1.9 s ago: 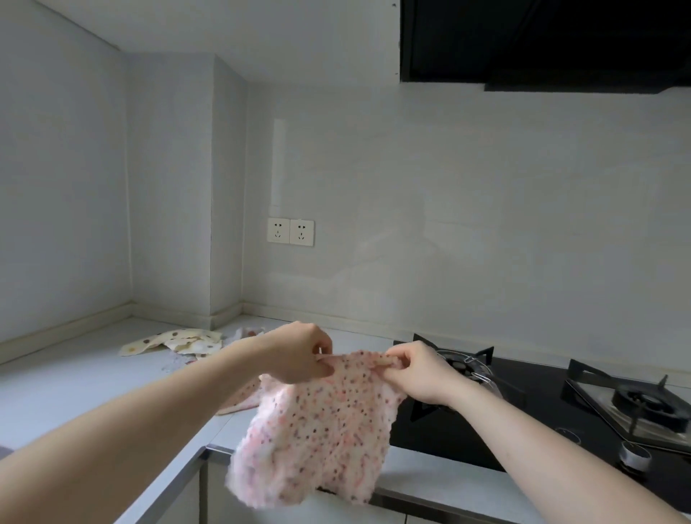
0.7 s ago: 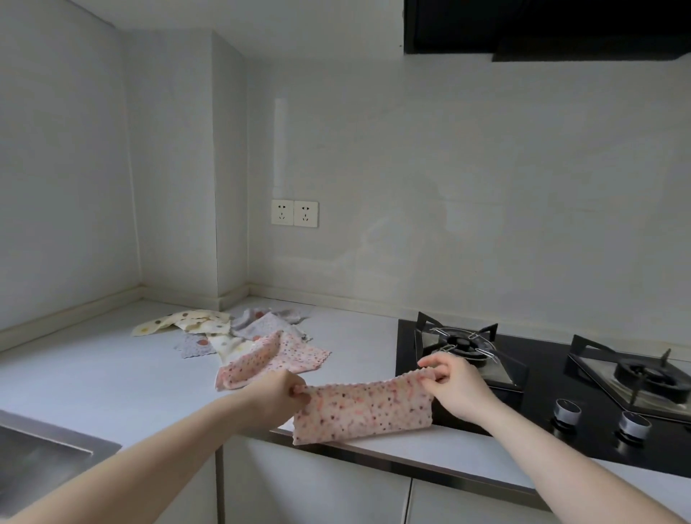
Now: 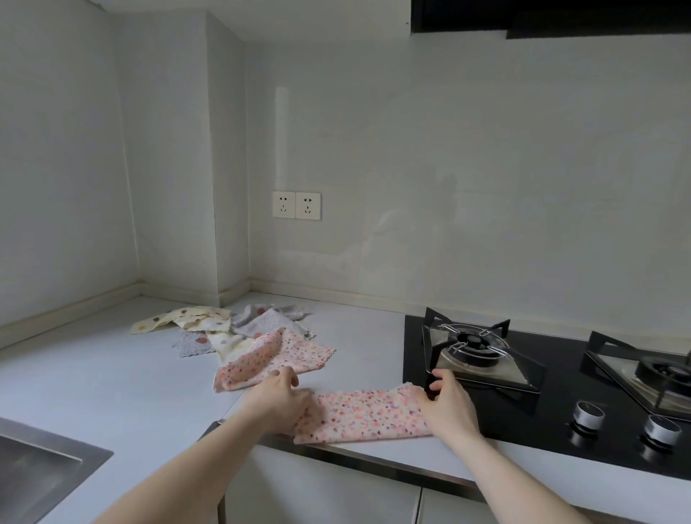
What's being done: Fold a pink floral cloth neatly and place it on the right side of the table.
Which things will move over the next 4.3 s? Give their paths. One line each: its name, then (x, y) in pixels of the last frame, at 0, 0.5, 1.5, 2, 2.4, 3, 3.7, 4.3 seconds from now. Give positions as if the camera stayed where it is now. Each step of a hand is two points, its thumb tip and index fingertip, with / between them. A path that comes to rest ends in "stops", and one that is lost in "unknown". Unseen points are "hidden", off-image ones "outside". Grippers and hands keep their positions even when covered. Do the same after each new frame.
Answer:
pink floral cloth: (361, 416) (362, 415) (353, 413) (349, 411) (348, 404) (347, 402) (349, 384) (349, 388)
left hand: (306, 388)/(298, 381) (318, 387)/(307, 389) (309, 386)/(311, 390) (327, 388)/(308, 394) (327, 390)/(313, 380) (324, 394)/(316, 386) (327, 376)/(332, 376) (335, 380)/(323, 389)
right hand: (414, 386)/(432, 371) (404, 392)/(412, 388) (347, 382)/(350, 374) (358, 373)/(359, 364) (358, 389)/(377, 372) (363, 391)/(362, 386) (375, 382)/(375, 379) (386, 387)/(374, 389)

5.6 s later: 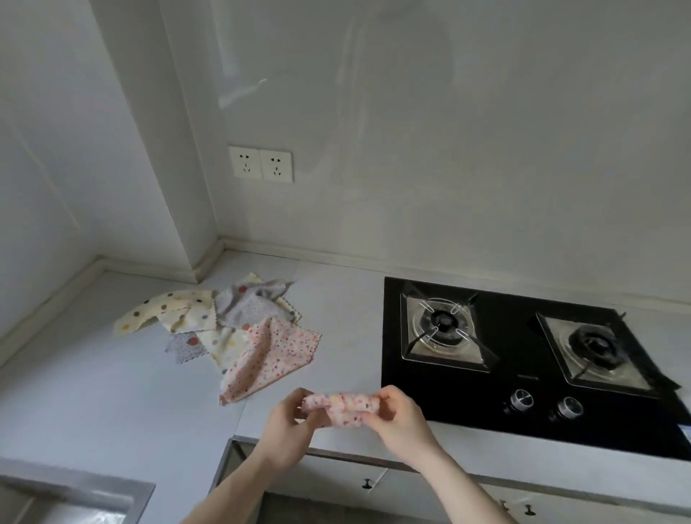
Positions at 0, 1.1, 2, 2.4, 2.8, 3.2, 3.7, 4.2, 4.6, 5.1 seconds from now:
pink floral cloth: (342, 408) outside outside outside outside outside outside outside hidden hidden
left hand: (319, 417)/(318, 419) outside outside outside outside outside outside outside (667, 504)/(651, 489) (463, 489)/(456, 481)
right hand: (360, 418)/(368, 411) outside outside outside outside outside outside outside outside/(674, 428) (497, 426)/(480, 410)

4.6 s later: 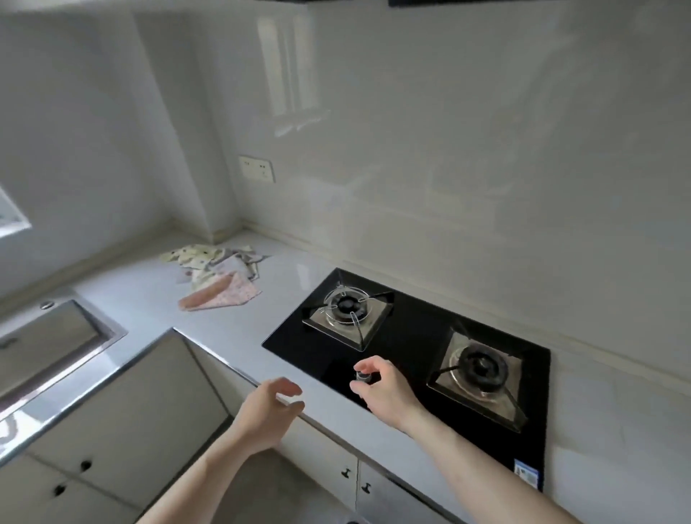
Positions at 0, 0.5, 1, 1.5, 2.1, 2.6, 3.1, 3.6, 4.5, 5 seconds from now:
pink floral cloth: (221, 292) (221, 292) (221, 292) (216, 283) (157, 294) (151, 279) (152, 280) (175, 301) (193, 291) (203, 319)
left hand: (300, 401)/(301, 393) (198, 347)/(198, 342) (174, 319)/(178, 313) (175, 299)/(185, 291) (157, 248)/(161, 251) (142, 242)/(151, 241) (138, 237)/(148, 238) (144, 254)/(137, 265) (163, 269)/(155, 271) (195, 276)/(182, 272)
right hand: (350, 382)/(352, 370) (245, 329)/(247, 321) (236, 300)/(238, 294) (207, 307)/(212, 300) (133, 288)/(159, 282) (130, 271)/(139, 270) (145, 266)/(142, 273) (167, 266)/(169, 275) (207, 284)/(199, 285) (228, 283)/(224, 292)

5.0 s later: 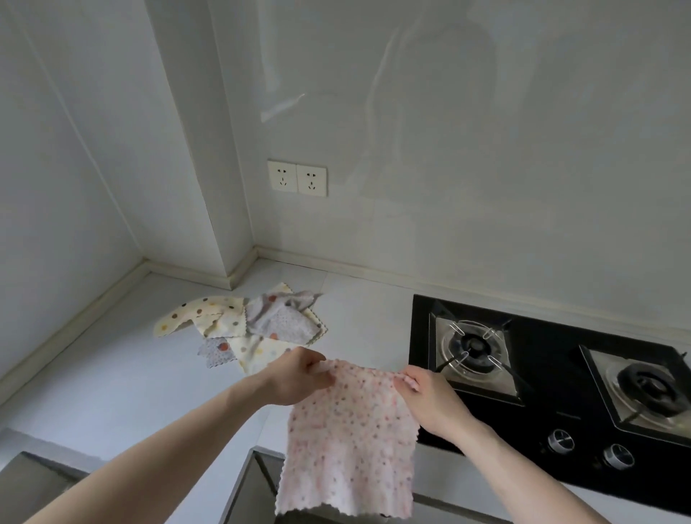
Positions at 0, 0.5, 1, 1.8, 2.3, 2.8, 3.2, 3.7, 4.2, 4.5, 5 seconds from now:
pink floral cloth: (351, 438) (356, 421) (352, 413) (362, 441) (361, 451) (372, 433) (381, 416) (364, 419) (358, 420) (359, 415) (354, 412)
left hand: (329, 376)/(309, 376) (328, 377)/(329, 375) (313, 378)/(323, 370) (320, 441)/(323, 437) (320, 471)/(321, 458) (370, 463)/(369, 434) (340, 417)/(331, 395) (331, 416)/(337, 402) (335, 415)/(335, 421) (341, 418)/(337, 411) (336, 410)/(334, 414)
right hand: (395, 377)/(407, 397) (391, 373)/(389, 375) (392, 373)/(391, 377) (414, 468)/(408, 469) (400, 479)/(404, 488) (404, 449)/(405, 433) (428, 418)/(430, 411) (380, 412)/(382, 405) (371, 411)/(372, 406) (375, 413)/(379, 399) (371, 418)/(372, 396)

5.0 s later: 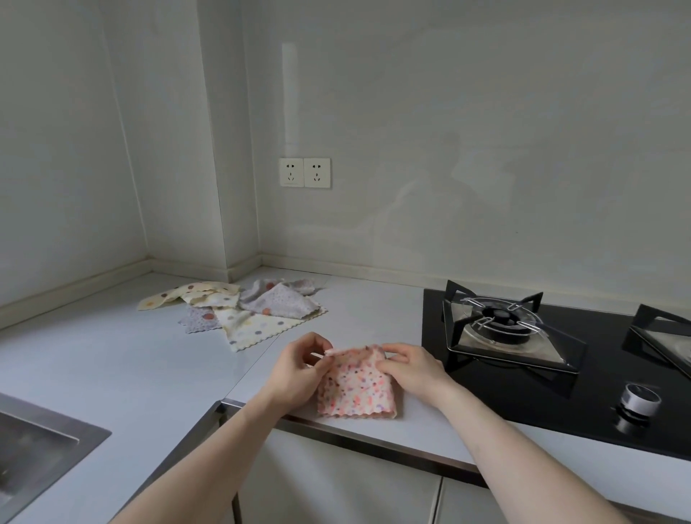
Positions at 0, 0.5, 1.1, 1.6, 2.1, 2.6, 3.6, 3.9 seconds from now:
pink floral cloth: (355, 382) (363, 374) (366, 369) (362, 364) (356, 322) (384, 129) hidden hidden
left hand: (331, 354)/(328, 357) (336, 353)/(341, 354) (341, 369)/(341, 369) (341, 365)/(330, 348) (329, 363)/(322, 358) (341, 270)/(331, 260) outside outside
right hand: (375, 363)/(376, 348) (387, 370)/(382, 358) (393, 369)/(392, 370) (382, 365)/(388, 359) (376, 387)/(378, 367) (405, 274)/(407, 285) outside unknown

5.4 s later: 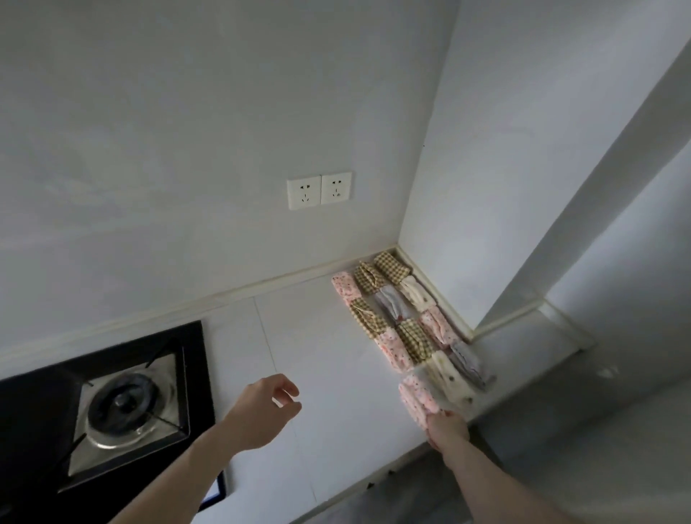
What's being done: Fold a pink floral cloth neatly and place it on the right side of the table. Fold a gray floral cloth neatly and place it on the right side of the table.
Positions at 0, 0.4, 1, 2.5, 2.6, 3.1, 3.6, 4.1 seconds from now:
pink floral cloth: hidden (426, 387) (413, 430) hidden hidden hidden hidden hidden
left hand: (296, 403)/(296, 398) (289, 418)/(288, 413) outside unknown

